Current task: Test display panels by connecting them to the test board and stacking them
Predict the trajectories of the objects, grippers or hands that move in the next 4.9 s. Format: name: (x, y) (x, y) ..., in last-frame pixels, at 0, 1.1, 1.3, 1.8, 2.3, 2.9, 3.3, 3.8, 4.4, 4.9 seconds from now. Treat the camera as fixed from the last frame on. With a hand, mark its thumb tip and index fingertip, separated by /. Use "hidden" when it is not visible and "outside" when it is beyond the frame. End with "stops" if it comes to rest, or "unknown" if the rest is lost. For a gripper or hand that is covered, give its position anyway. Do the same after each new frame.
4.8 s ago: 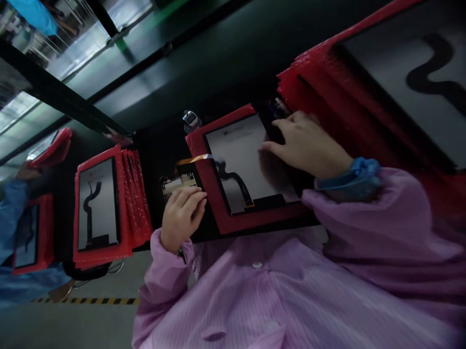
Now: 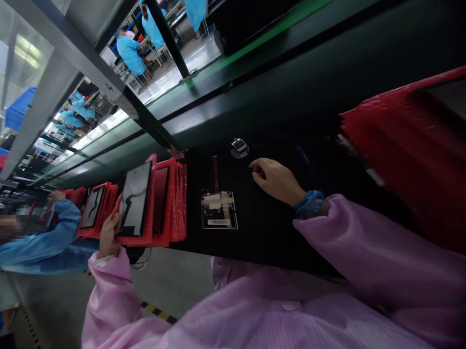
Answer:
display panel with black ribbon cable: (135, 200) (162, 189) stops
red bubble-wrap sleeve: (137, 204) (151, 198) stops
display panel with black ribbon cable: (448, 99) (448, 99) (448, 99) outside outside outside (373, 178) (278, 204) (288, 193) (280, 188)
red bubble-wrap sleeve: (437, 111) (437, 111) (437, 111) outside outside outside (363, 196) (283, 218) (291, 204) (286, 197)
blue pen: (306, 161) (306, 161) (306, 161) (306, 161) (306, 161) (306, 161) (307, 154) (309, 147) (379, 115) (357, 240)
blue pen cap: hidden hidden hidden hidden hidden hidden hidden hidden (375, 113) (311, 260)
left hand: (120, 213)/(118, 212) (203, 220)/(205, 214) (313, 219)/(324, 223) outside/(435, 173) outside outside (303, 204)/(295, 197) (259, 229)/(251, 217) (270, 220)/(258, 209) (319, 268)/(321, 279)
right hand: (254, 173)/(250, 170) (460, 214)/outside outside outside outside outside (409, 269)/(432, 253) (309, 159)/(319, 159) (345, 127)/(347, 122) (337, 248)/(320, 254)

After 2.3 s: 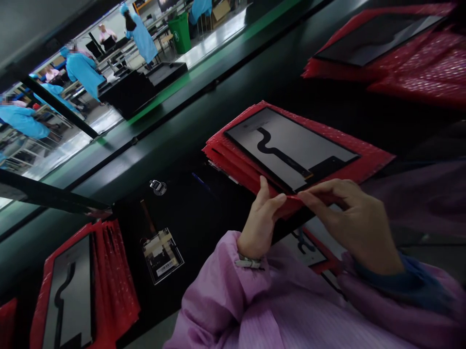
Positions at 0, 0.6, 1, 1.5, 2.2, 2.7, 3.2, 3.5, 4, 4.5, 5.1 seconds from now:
display panel with black ribbon cable: (290, 149) (285, 159) (227, 196) (204, 231) (203, 219) (197, 217) stops
red bubble-wrap sleeve: (295, 155) (294, 165) (230, 207) (212, 240) (209, 227) (202, 222) stops
blue pen: (203, 183) (203, 183) (202, 182) (200, 181) (214, 160) (241, 246) (236, 243) (233, 241) (232, 240) (230, 241) (226, 232)
blue pen cap: hidden hidden hidden hidden (214, 158) (233, 272) (195, 254) (200, 246) (202, 246) (202, 247) (214, 256)
left hand: (284, 196)/(262, 176) (279, 184)/(274, 183) (210, 227)/(207, 222) (199, 264)/(193, 253) (204, 249)/(195, 241) (240, 276)/(249, 283) (194, 255)/(206, 265) (200, 248)/(209, 250) (201, 248)/(210, 250) (202, 248)/(209, 249) (216, 260)/(224, 254)
right hand: (297, 194)/(302, 194) (280, 215)/(274, 214) (267, 244)/(266, 229) (206, 188)/(212, 185) (207, 167)/(207, 163) (235, 254)/(233, 264) unknown

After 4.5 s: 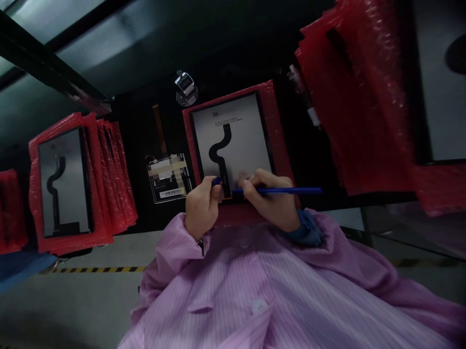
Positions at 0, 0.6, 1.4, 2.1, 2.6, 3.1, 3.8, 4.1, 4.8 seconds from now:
blue pen: (278, 191) (308, 184) (291, 99) (285, 107) stops
blue pen cap: (216, 181) (236, 199) hidden hidden hidden hidden hidden hidden hidden
orange flex cable: (159, 130) (159, 130) (159, 130) (159, 130) hidden hidden (190, 143) (198, 149) (200, 148)
left hand: (219, 185)/(221, 185) (239, 204)/(246, 198) (240, 213)/(221, 180) (220, 193)/(215, 170) (157, 132)/(144, 115) (143, 112)/(141, 105) (187, 142)/(191, 152) (196, 152)/(196, 162) (197, 152)/(198, 162)
right hand: (244, 180)/(256, 194) (257, 175)/(269, 192) (277, 118)/(287, 109) (226, 138)/(235, 112) (262, 78)/(259, 49) (200, 126)/(198, 83) (204, 153)/(212, 158) stops

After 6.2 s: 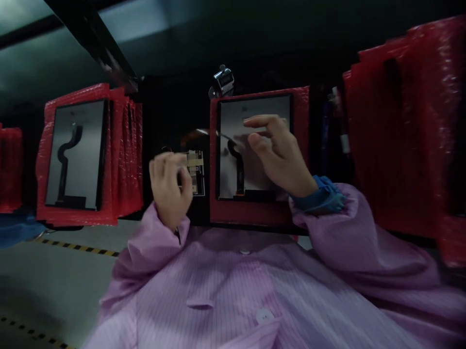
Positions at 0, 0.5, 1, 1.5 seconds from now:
display panel with black ribbon cable: (254, 147) (254, 147) (258, 147) (262, 136)
left hand: (184, 166)/(190, 158) (197, 191)/(199, 176) (213, 191)/(216, 173) (212, 163)/(212, 167)
right hand: (248, 136)/(241, 128) (301, 135)/(298, 127) (281, 189)/(288, 165) (293, 216)/(297, 162)

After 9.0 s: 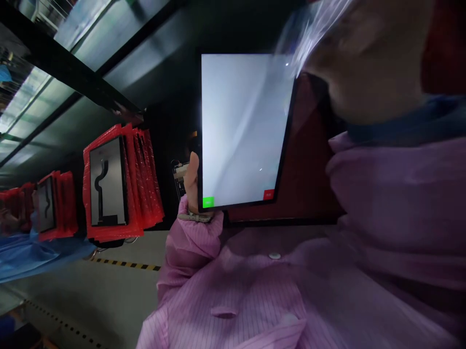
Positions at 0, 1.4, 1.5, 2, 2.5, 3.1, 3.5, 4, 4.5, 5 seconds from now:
display panel with black ribbon cable: (244, 128) (291, 158) (292, 158) (277, 149) (267, 142) (259, 143) stops
orange flex cable: (193, 136) (193, 136) (193, 136) (193, 136) (193, 136) (210, 139) (204, 153) (212, 156) (175, 128) (175, 128)
left hand: (192, 147)/(223, 148) (217, 196)/(211, 181) (218, 196)/(211, 181) (241, 211)/(236, 191) (229, 205)/(227, 184) (215, 137)/(215, 135) (206, 156)/(208, 156) (213, 159)/(215, 166) (176, 137)/(161, 124) (253, 194)/(226, 160)
right hand: (292, 51)/(284, 50) (288, 61)/(285, 77) (287, 61)/(284, 77) unknown

